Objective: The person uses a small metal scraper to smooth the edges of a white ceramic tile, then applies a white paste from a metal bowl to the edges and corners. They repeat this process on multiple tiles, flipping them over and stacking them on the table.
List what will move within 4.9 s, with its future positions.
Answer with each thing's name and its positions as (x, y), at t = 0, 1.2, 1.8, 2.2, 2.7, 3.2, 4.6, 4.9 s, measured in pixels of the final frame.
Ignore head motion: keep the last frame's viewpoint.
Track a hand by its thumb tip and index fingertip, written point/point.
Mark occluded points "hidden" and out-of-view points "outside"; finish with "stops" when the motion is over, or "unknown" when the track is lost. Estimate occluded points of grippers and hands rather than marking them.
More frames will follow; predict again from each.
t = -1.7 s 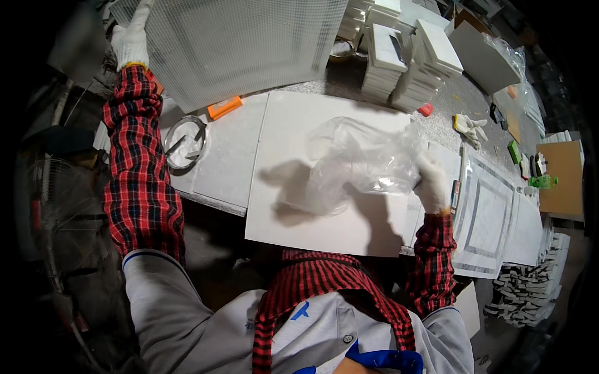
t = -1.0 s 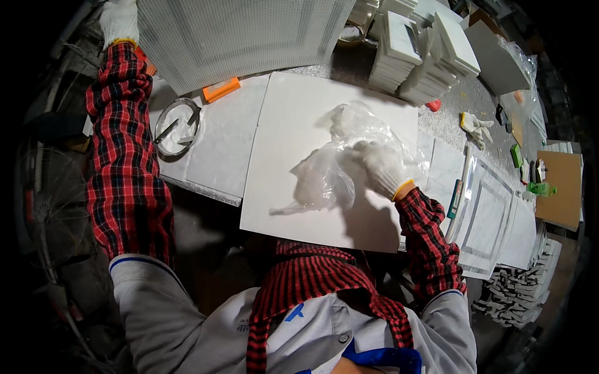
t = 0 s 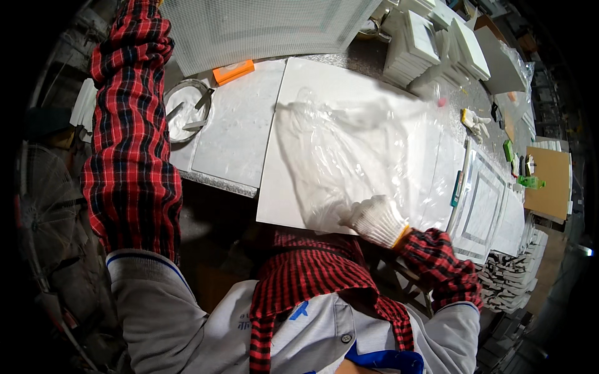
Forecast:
clear plastic sheet: (360, 159) (338, 168) (326, 168) (325, 136) (335, 142) (328, 147) (336, 128) (336, 128)
marble tile with grey square borders and mesh back: hidden (268, 1) outside outside outside outside outside outside
right hand: (346, 222)/(346, 212) (304, 237)/(297, 226) (313, 107)/(315, 94) (348, 44)/(352, 35) (278, 155)/(277, 118) (294, 108)/(299, 77) (177, 37)/(175, 36) (244, 33)/(235, 29)

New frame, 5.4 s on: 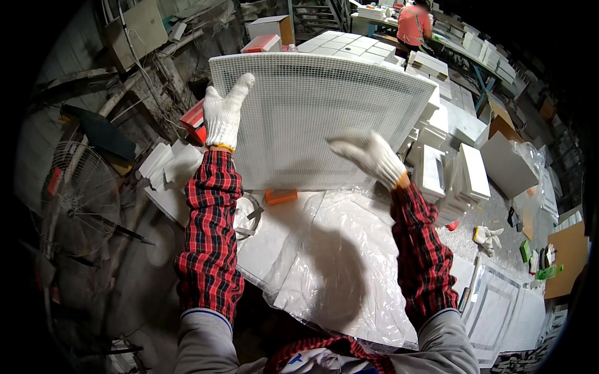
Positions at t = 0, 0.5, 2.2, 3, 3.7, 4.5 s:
marble tile with grey square borders and mesh back: (316, 122) (318, 122) (361, 280) (361, 272) (367, 264) (362, 267)
left hand: (251, 76)/(238, 83) (207, 71)/(220, 72) (250, 238)/(254, 250) (266, 261)/(282, 250) (276, 258)/(279, 247) (273, 302)/(271, 292)
right hand: (333, 150)/(332, 142) (370, 168)/(363, 174) (435, 302)/(445, 269) (426, 292)/(420, 287) (430, 279)/(422, 275) (439, 278)/(443, 276)

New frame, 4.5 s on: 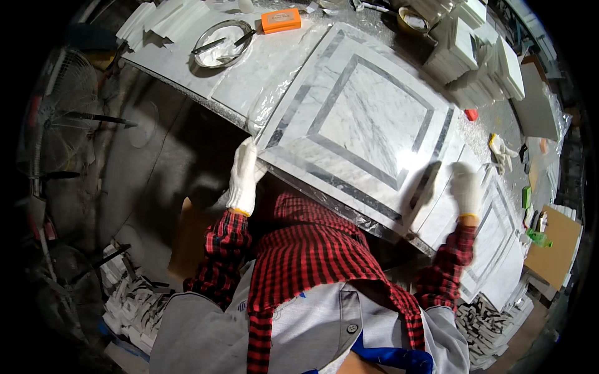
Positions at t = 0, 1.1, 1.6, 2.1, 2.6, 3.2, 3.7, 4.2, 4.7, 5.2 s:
clear plastic sheet: (281, 89) (281, 89) (315, 54) (410, 79) (405, 86) (404, 88) (402, 95) (402, 91) (442, 100) (427, 93)
marble tile with grey square borders and mesh back: (370, 120) (370, 121) (369, 126) (349, 143) (341, 158) (334, 158) (329, 164) (336, 166) (362, 176) (359, 175)
left hand: (255, 149)/(254, 140) (264, 164)/(257, 136) (263, 167)/(251, 131) (245, 170)/(243, 149) (259, 156)/(258, 156) (257, 135)/(256, 137) (240, 133)/(238, 141) (285, 97)/(283, 97) (324, 99)/(327, 90) (336, 92)/(338, 76)
right hand: (452, 165)/(454, 166) (385, 234)/(411, 221) (376, 242)/(407, 228) (371, 253)/(389, 243) (380, 239)/(367, 248) (386, 222)/(379, 229) (383, 231)/(371, 237) (383, 232)/(373, 237) (393, 245)/(385, 240) (393, 243)/(376, 240)

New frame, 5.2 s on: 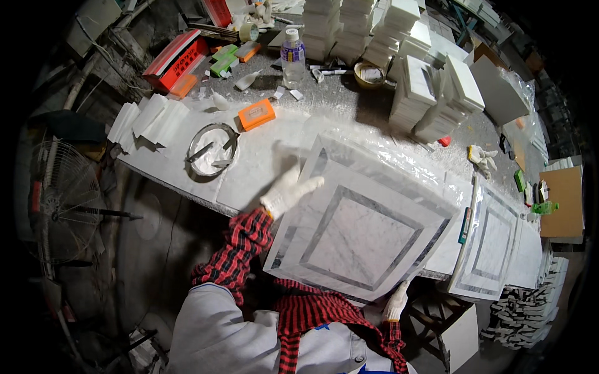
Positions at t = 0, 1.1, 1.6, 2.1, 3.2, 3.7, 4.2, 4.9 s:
clear plastic sheet: (398, 159) (398, 155) (391, 152) (397, 149) (393, 145) (393, 144) (399, 145) (503, 310)
marble tile with grey square borders and mesh back: (360, 236) (361, 233) (361, 233) (364, 229) (355, 220) (350, 219) (354, 221) (454, 310)
left hand: (322, 177)/(319, 158) (331, 126)/(333, 119) (316, 180)/(318, 172) (315, 175)/(312, 169) (305, 169)/(303, 166) (299, 167)/(297, 162) (298, 167)/(297, 160) (459, 312)/(471, 292)
right hand: (408, 280)/(393, 282) (409, 280)/(396, 283) (412, 279)/(396, 283) (418, 273)/(401, 278) (377, 311)/(375, 310) (386, 313)/(379, 313) (413, 273)/(392, 274) (438, 336)/(441, 325)

